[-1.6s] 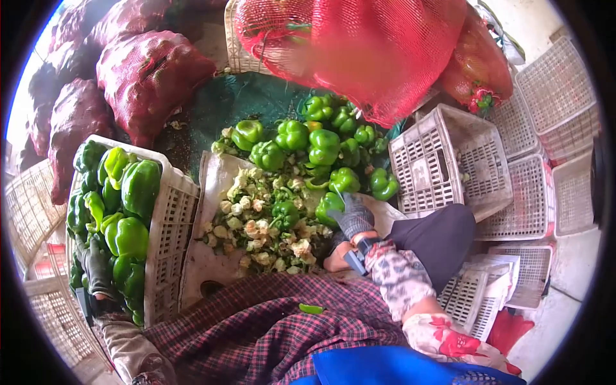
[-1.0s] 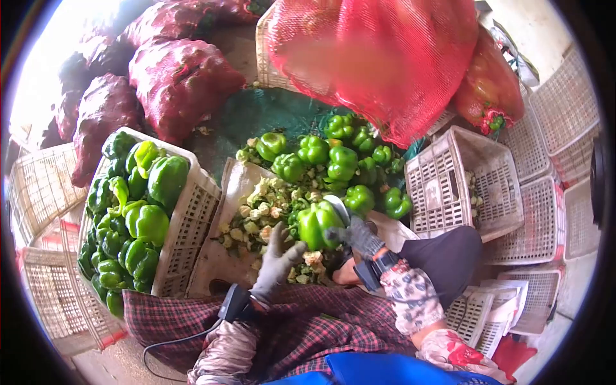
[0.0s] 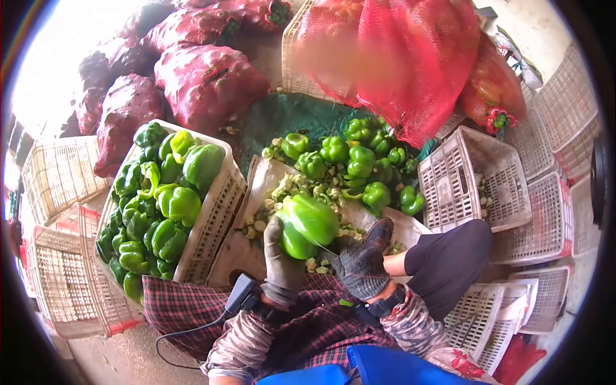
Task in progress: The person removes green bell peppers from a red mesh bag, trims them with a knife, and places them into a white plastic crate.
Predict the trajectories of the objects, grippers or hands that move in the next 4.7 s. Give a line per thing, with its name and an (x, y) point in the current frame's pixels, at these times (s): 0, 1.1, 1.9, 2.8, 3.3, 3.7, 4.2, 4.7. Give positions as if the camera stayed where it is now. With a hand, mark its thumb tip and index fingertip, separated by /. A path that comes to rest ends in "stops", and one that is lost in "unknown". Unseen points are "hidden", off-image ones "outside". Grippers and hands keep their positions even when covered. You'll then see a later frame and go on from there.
small curved knife: (326, 250) (353, 249) (325, 259) hidden hidden (279, 226) (274, 235) (301, 193)
light green bell pepper: (308, 225) (310, 264) (316, 276) (243, 241) (223, 236) (265, 241) (278, 260) (166, 227)
left hand: (272, 222)/(289, 207) (274, 243)/(301, 230) (324, 295)/(310, 252) (221, 235)/(237, 224) (229, 230)/(222, 226) (286, 261)/(237, 214) (264, 250)/(279, 231) (147, 219)/(158, 199)
right hand: (331, 257)/(332, 250) (362, 262)/(354, 236) (326, 299)/(318, 251) (90, 193)/(71, 151) (129, 187)/(126, 159) (255, 244)/(264, 220) (269, 267)/(271, 239) (289, 219)/(291, 211)

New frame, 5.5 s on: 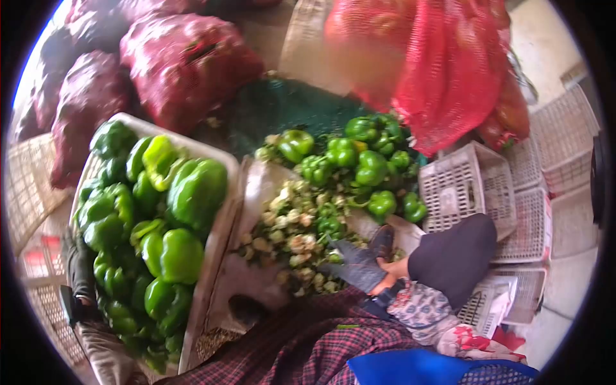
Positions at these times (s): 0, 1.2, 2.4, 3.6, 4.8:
small curved knife: hidden hidden (381, 287) (405, 276) (98, 237)
large green bell pepper: (371, 168) (319, 223) (325, 251) (345, 276) (292, 281)
left hand: (88, 228)/(76, 215) (325, 234)/(333, 208) (383, 308)/(336, 266) (379, 340)/(349, 271) (265, 308)/(279, 289)
right hand: (322, 269)/(329, 240) (351, 255)/(360, 189) (384, 311)/(383, 299) (404, 342)/(390, 264) (185, 353)/(120, 242)

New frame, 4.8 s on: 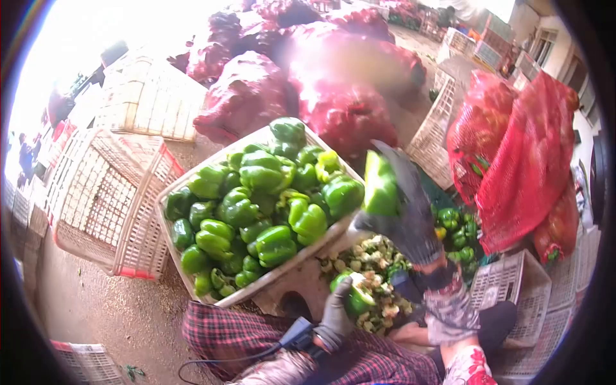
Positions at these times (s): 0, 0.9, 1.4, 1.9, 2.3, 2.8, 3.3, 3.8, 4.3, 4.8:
small curved knife: (387, 154) (351, 163) (406, 287) (405, 281) (455, 275) (421, 269) (442, 273) (452, 272) (458, 271) (447, 280)
large green bell pepper: (353, 294) (347, 264) (391, 297) (379, 310) (372, 260) (398, 259) (327, 159) hidden hidden hidden
light green bell pepper: (439, 281) (439, 281) (439, 281) (439, 281) (439, 281) (439, 281) (439, 281) (439, 281) (443, 272) (416, 275)
left hand: (348, 278)/(360, 275) (369, 272)/(335, 248) (399, 300)/(385, 270) (367, 291)/(390, 284) (343, 235)/(377, 225) (407, 249)/(393, 218) (341, 152)/(329, 130) (337, 155)/(325, 131) (417, 224)/(409, 210) (408, 267)/(409, 252)
right hand: (362, 218)/(383, 162) (347, 198)/(348, 170) (387, 307)/(404, 276) (396, 305)/(386, 300) (430, 293)/(428, 281) (401, 291)/(402, 269) (429, 282)/(431, 272) (403, 291)/(413, 286) (444, 267)/(457, 261) (428, 290)/(439, 256)

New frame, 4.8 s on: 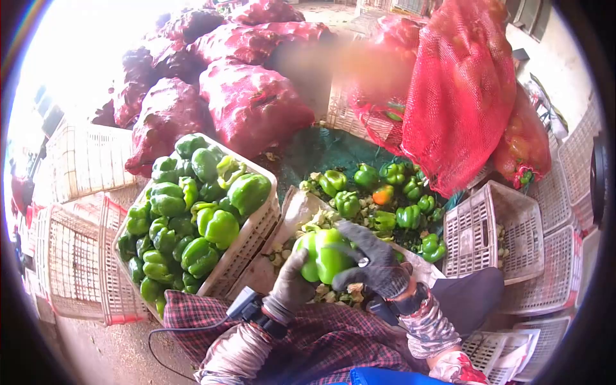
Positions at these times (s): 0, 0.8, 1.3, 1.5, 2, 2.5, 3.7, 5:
small curved knife: (397, 242) (338, 287) (344, 290) (346, 291) (345, 265) (326, 304) hidden hidden
light green bell pepper: (324, 255) (317, 259) (317, 270) (313, 265) (331, 285) (313, 317) (188, 332) (267, 329)
left hand: (304, 251)/(317, 231) (318, 276)/(293, 241) (283, 259)/(314, 248) (275, 256)/(310, 244) (335, 309)/(317, 254) (311, 333)/(310, 297) (223, 359)/(165, 303) (251, 317)/(264, 304)
right hand: (337, 271)/(343, 230) (341, 305)/(339, 295) (338, 295)/(339, 283) (351, 298)/(349, 289) (329, 317)/(336, 259) (320, 340)/(308, 304) (176, 296)/(158, 279) (289, 347)/(275, 325)

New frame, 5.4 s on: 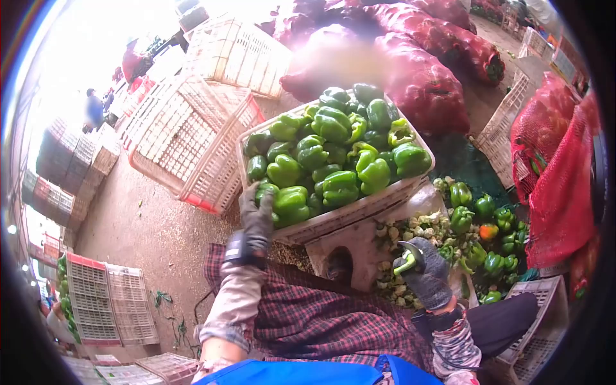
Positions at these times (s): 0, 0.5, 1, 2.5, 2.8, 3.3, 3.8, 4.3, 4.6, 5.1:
small curved knife: (412, 250) (297, 155) (284, 166) (501, 272) (502, 279) (500, 257) (515, 269) (483, 273) (480, 278) (453, 283)
dark green bell pepper: (494, 264) (494, 264) hidden (497, 257) (495, 260) (486, 276) (482, 300) (486, 253) (489, 259) (483, 250)
left hand: (263, 190)/(254, 179) (265, 189)/(262, 176) (274, 184)/(266, 164) (461, 258)/(468, 250) (461, 256)/(464, 248) (464, 299)/(490, 254) (455, 322)/(481, 270) (475, 286)/(472, 224) (478, 286)/(473, 228) (471, 230)/(478, 230)
right hand: (398, 270)/(405, 249) (287, 175)/(297, 162) (272, 178)/(282, 167) (495, 261)/(489, 266) (493, 265)/(491, 270) (490, 274)/(488, 269) (497, 285)/(500, 274) (469, 292)/(473, 285) (464, 294)/(470, 286) (450, 290)/(453, 280)

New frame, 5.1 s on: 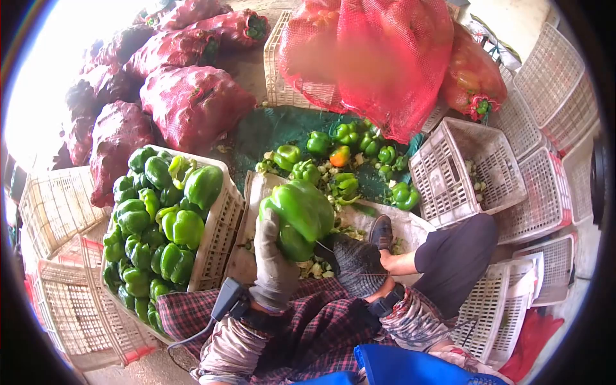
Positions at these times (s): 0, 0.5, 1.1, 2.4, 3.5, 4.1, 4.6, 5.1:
small curved knife: (324, 247) (336, 252) (325, 235) (271, 229) hidden hidden hidden hidden
dark green bell pepper: (297, 219) (293, 235) (302, 257) (239, 304) (115, 334) (136, 315) (130, 307) (201, 314)
left hand: (268, 215)/(287, 198) (252, 222)/(280, 206) (306, 278)/(279, 234) (195, 317)/(223, 274) (104, 360)/(95, 328) (120, 324)/(121, 294) (146, 316)/(112, 290) (220, 327)/(172, 291)
right hand: (329, 254)/(322, 245) (342, 248)/(337, 242) (303, 289)/(304, 236) (268, 288)/(261, 239) (136, 287)/(122, 267) (139, 290)/(138, 279) (140, 285)/(134, 266) (200, 304)/(193, 290)

